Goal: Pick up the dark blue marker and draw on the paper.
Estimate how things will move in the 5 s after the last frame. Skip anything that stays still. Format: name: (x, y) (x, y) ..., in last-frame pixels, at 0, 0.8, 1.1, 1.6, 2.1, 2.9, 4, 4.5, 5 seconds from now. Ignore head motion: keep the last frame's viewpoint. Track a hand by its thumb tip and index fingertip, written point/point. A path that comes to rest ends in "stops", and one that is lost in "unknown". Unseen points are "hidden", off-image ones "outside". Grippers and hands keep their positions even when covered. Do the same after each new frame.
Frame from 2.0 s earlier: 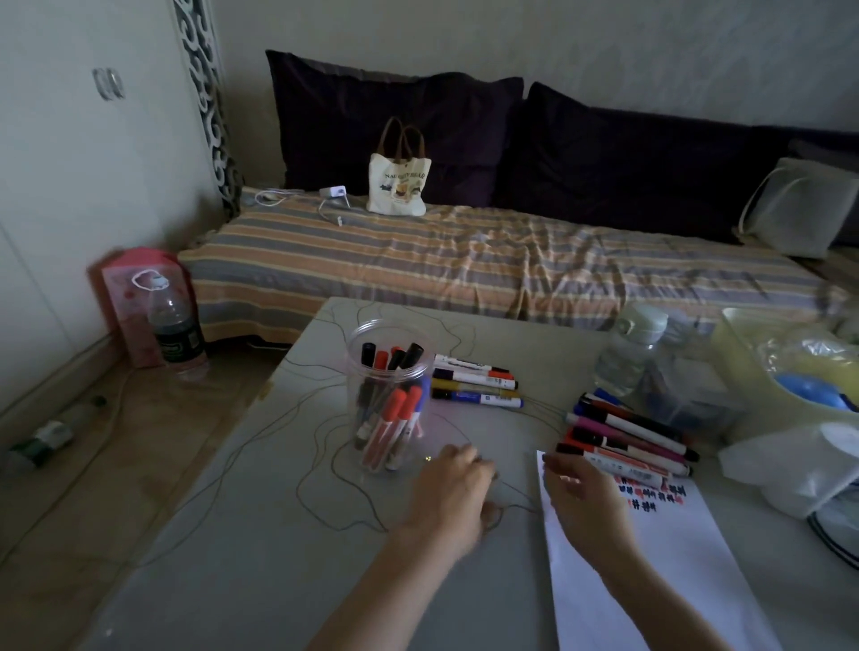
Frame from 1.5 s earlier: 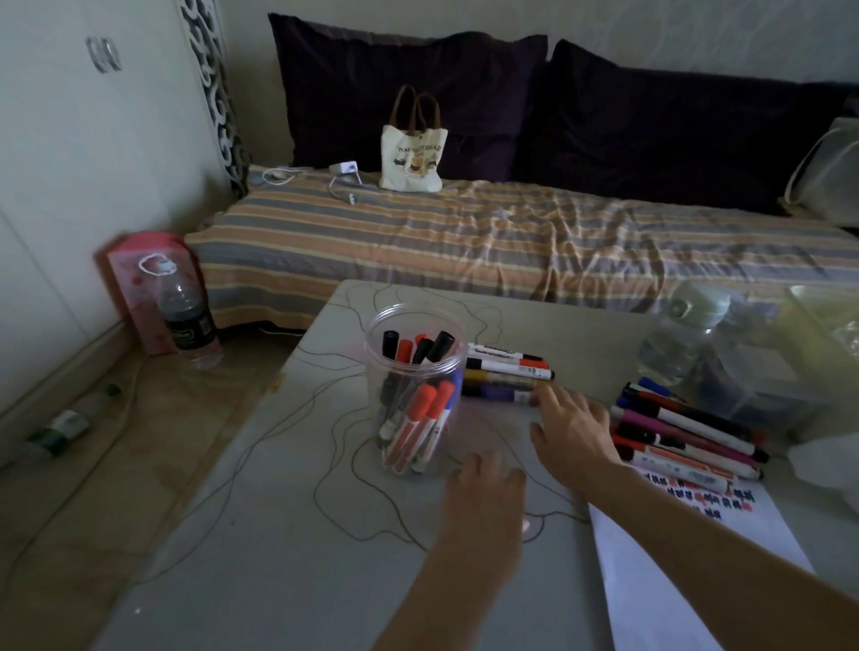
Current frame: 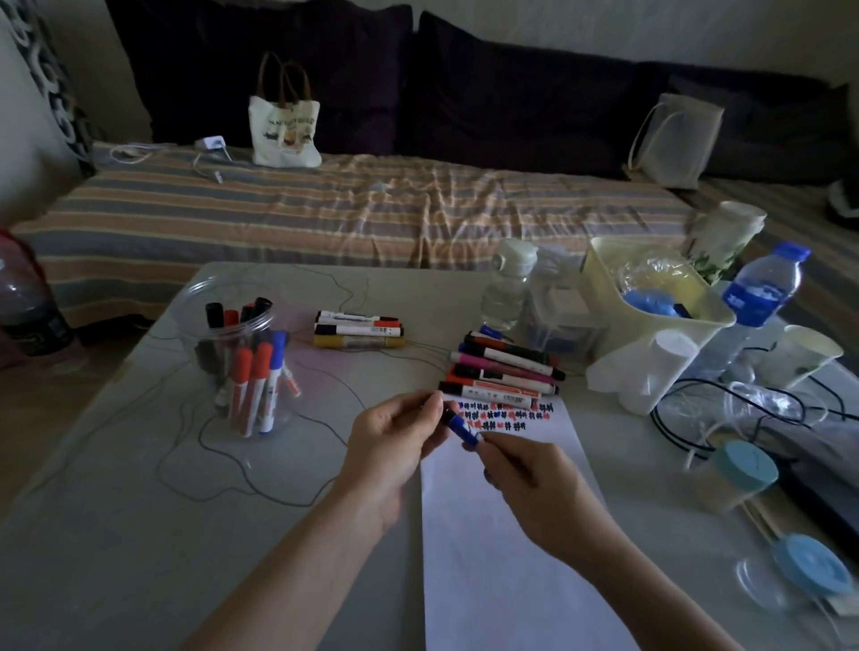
dark blue marker with gray barrel: (472, 438) (567, 406) (624, 416) (598, 406) (590, 406) (590, 407) (534, 422) (488, 414) (492, 430)
black marker cap: (446, 415) (426, 443) (427, 457) (424, 456) (425, 456) (425, 456) (398, 418) (404, 417) (412, 422)
left hand: (437, 402)/(447, 397) (441, 452)/(438, 434) (442, 470)/(443, 436) (442, 472)/(443, 434) (442, 474)/(443, 437) (443, 473)/(443, 436) (393, 418)/(397, 408) (393, 414)/(399, 409) (410, 417)/(414, 408)
right hand: (482, 444)/(473, 462) (565, 429)/(566, 384) (576, 402)/(568, 408) (544, 412)/(547, 420) (540, 413)/(545, 439) (542, 417)/(544, 430) (483, 403)/(471, 411) (437, 403)/(438, 411) (442, 415)/(443, 414)

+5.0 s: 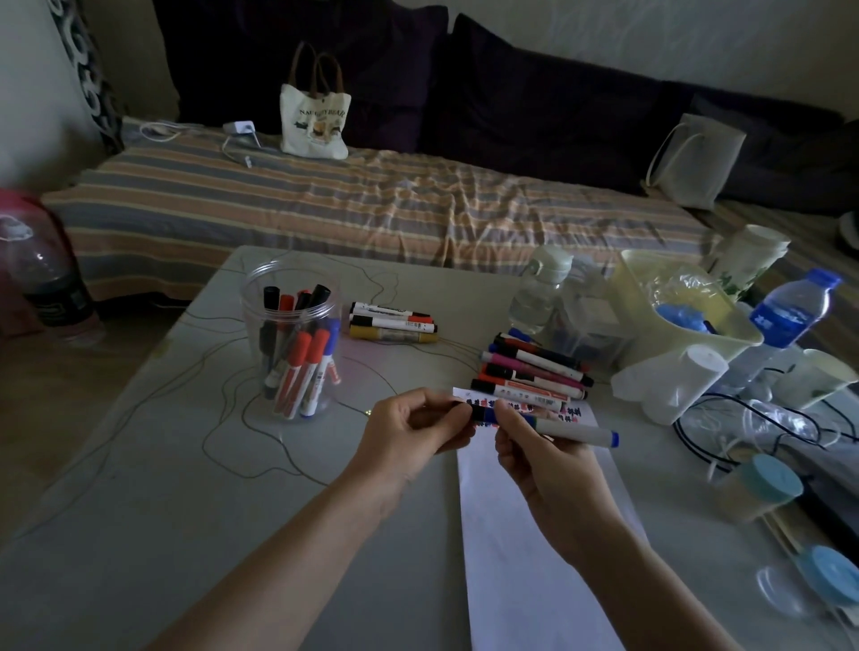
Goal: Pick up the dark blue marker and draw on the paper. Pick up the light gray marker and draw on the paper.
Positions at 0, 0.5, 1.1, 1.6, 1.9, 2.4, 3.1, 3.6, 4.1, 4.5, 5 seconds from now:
dark blue marker with gray barrel: (548, 427) (498, 417) (517, 382) (526, 386) stops
light gray marker with black ends: (393, 323) (393, 323) (393, 323) (393, 323) (393, 323) (393, 353) (470, 430) (505, 426) (586, 471) (646, 428) (626, 411)
black marker cap: (470, 415) (454, 387) (482, 373) stops
black marker cap: (361, 321) (361, 321) (361, 321) (361, 321) (361, 321) (368, 347) (448, 415) (493, 412) (464, 417) (461, 438) (456, 438)
left hand: (466, 410)/(468, 402) (449, 392)/(455, 373) (415, 453)/(407, 414) (407, 455)/(402, 409) (405, 453)/(398, 409) (405, 456)/(396, 410) (423, 399)/(422, 399) (487, 404)/(498, 400) (476, 423)/(479, 416) (475, 444)/(477, 424) (474, 451)/(473, 427)
right hand: (504, 410)/(495, 409) (524, 433)/(513, 431) (535, 384)/(537, 372) (412, 338)/(398, 307) (398, 336)/(401, 312) (387, 363)/(384, 334) (466, 426)/(472, 448) (510, 426)/(509, 447) (571, 451)/(562, 445) (617, 416)/(599, 422) (578, 404)/(577, 431)

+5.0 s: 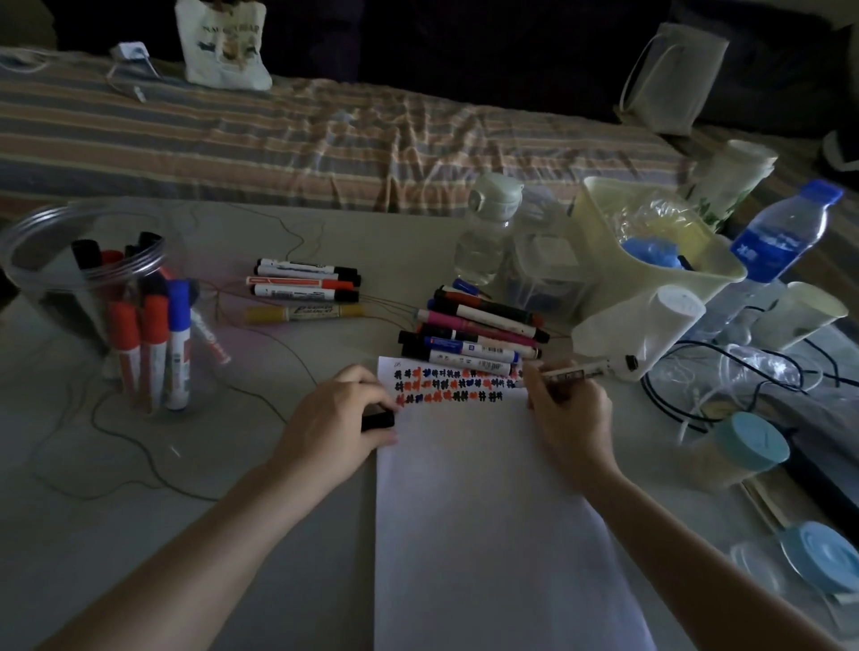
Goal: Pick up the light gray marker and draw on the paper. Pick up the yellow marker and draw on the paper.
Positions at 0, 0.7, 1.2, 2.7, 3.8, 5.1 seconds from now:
light gray marker with black ends: (585, 370) (570, 365) (573, 364) (484, 397) (405, 378) (462, 389)
golden yellow marker: (306, 313) (306, 313) (306, 313) (306, 313) (306, 313) (309, 331)
black marker cap: (378, 420) (378, 419) (378, 420) (342, 404) (330, 377) hidden
golden yellow marker cap: (263, 315) (263, 315) (263, 315) (263, 315) (263, 315) (274, 331)
left hand: (401, 434)/(400, 404) (399, 434)/(399, 405) (399, 434)/(398, 403) (338, 402)/(358, 397) (341, 381)/(355, 369) (319, 428)/(310, 376)
right hand: (528, 366)/(527, 398) (521, 375)/(524, 394) (523, 377)/(525, 394) (441, 374)/(412, 390) (456, 371)/(443, 374) (307, 325)/(311, 316)

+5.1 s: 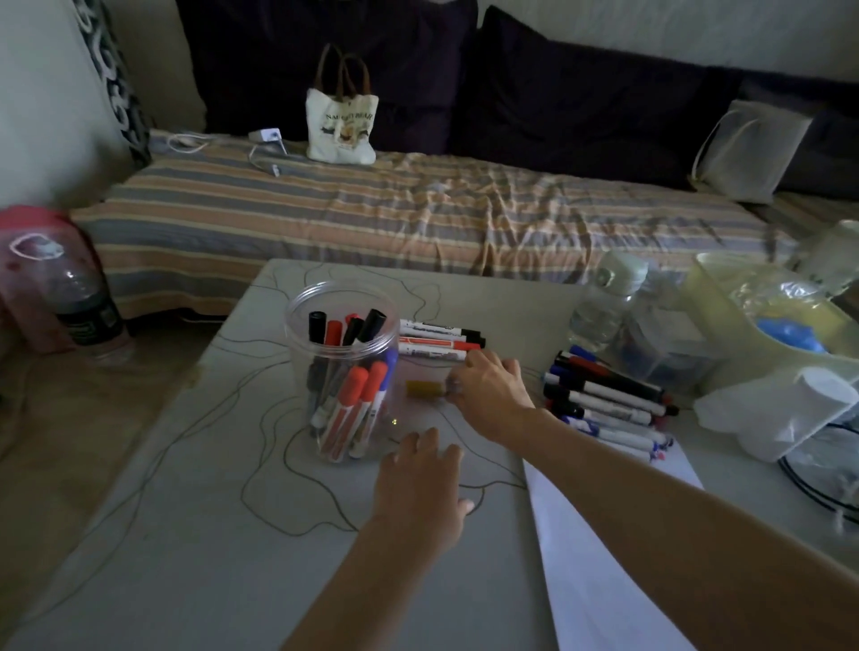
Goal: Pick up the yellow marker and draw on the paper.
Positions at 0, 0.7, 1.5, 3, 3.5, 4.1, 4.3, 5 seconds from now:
light gray marker with black ends: (611, 447) (611, 447) (611, 447) (611, 447) (609, 480) (607, 458) (599, 462) (590, 453)
golden yellow marker: (443, 389) (598, 471) (617, 487) (816, 464) (770, 512) (726, 471) (757, 487) (747, 488)
golden yellow marker cap: (421, 389) (577, 458) (601, 467) hidden hidden hidden (588, 541) (585, 528)
left hand: (475, 486)/(460, 435) (548, 508)/(537, 459) (585, 443)/(598, 455) (610, 527)/(613, 485) (618, 581)/(618, 499) (632, 559)/(621, 481) (623, 566)/(612, 493) (622, 565)/(607, 454)
right hand: (448, 385)/(447, 376) (599, 478)/(601, 487) (621, 487)/(597, 513) (744, 455)/(736, 466) (703, 497)/(696, 508) (667, 456)/(665, 448) (680, 464)/(680, 468) (675, 478)/(682, 514)

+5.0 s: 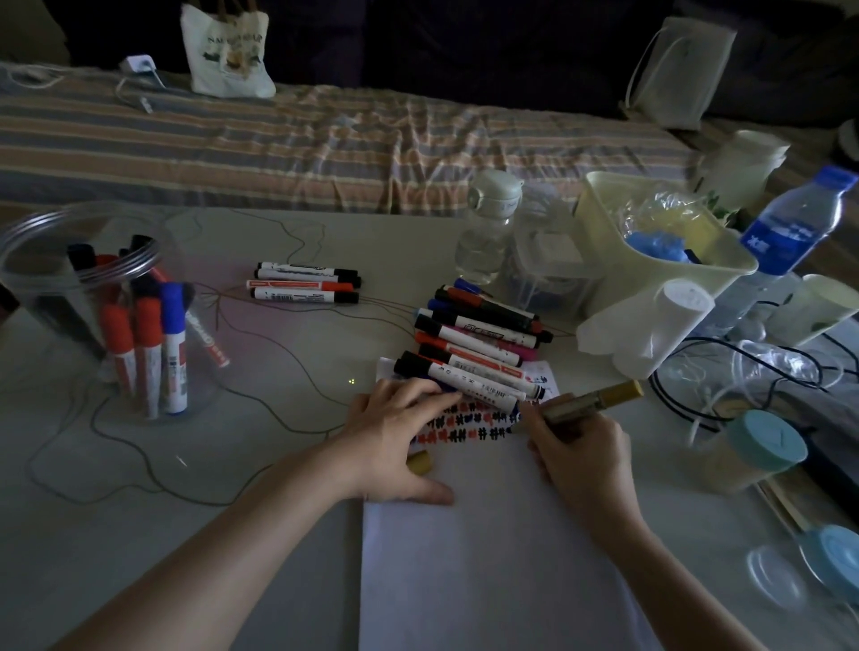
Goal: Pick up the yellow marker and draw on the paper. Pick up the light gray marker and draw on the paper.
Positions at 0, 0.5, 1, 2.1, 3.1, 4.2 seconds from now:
golden yellow marker: (588, 404) (591, 404) (588, 399) (460, 429) (462, 369) (443, 343)
golden yellow marker cap: (419, 462) (419, 462) (418, 462) (372, 441) (431, 358) (418, 335)
left hand: (459, 495)/(465, 385) (461, 494)/(462, 382) (462, 491)/(459, 380) (393, 447)/(410, 422) (402, 425)/(382, 352) (401, 413)/(393, 359)
right hand: (526, 402)/(532, 437) (530, 403)/(541, 436) (531, 406)/(541, 433) (423, 419)/(415, 431) (483, 388)/(484, 371) (447, 406)/(455, 353)

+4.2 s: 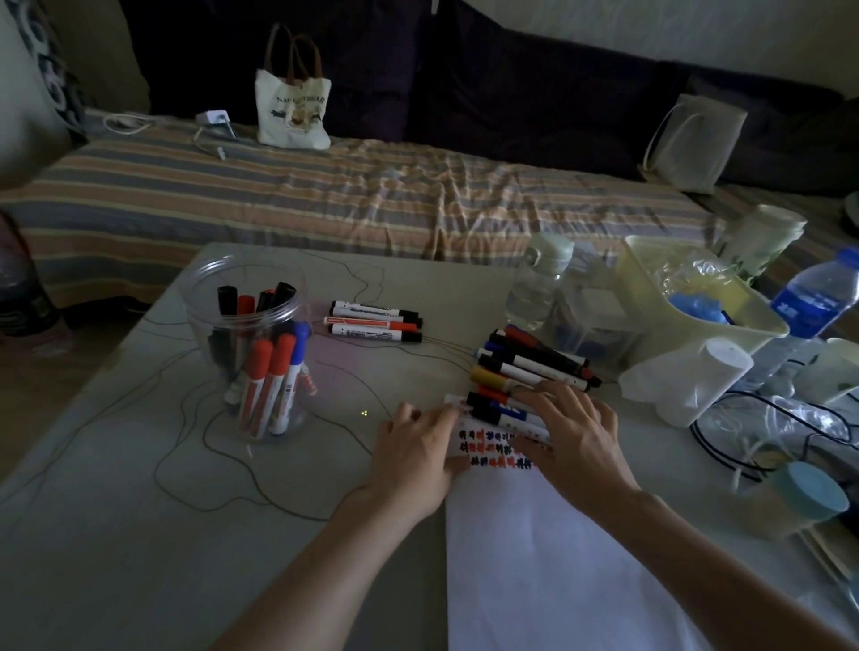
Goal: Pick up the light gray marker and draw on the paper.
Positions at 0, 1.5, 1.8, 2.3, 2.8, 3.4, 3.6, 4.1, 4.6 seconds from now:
golden yellow marker: (510, 385) (526, 393) stops
light gray marker with black printed label: (376, 333) (521, 447) (521, 479) (571, 473) (635, 441) (642, 454) (639, 455) stops
black marker cap: (412, 337) (449, 436) (462, 449) (389, 388) (466, 448) (463, 476) stops
left hand: (476, 446)/(467, 397) (458, 442)/(460, 437) (469, 452)/(476, 454) (397, 374)/(404, 404) (495, 464)/(495, 451) (490, 495)/(487, 476) stops
right hand: (511, 443)/(519, 394) (523, 440)/(509, 451) (546, 482)/(532, 509) (561, 480)/(555, 475) (643, 452)/(642, 408) (589, 449)/(596, 481) (590, 452)/(604, 495) stops

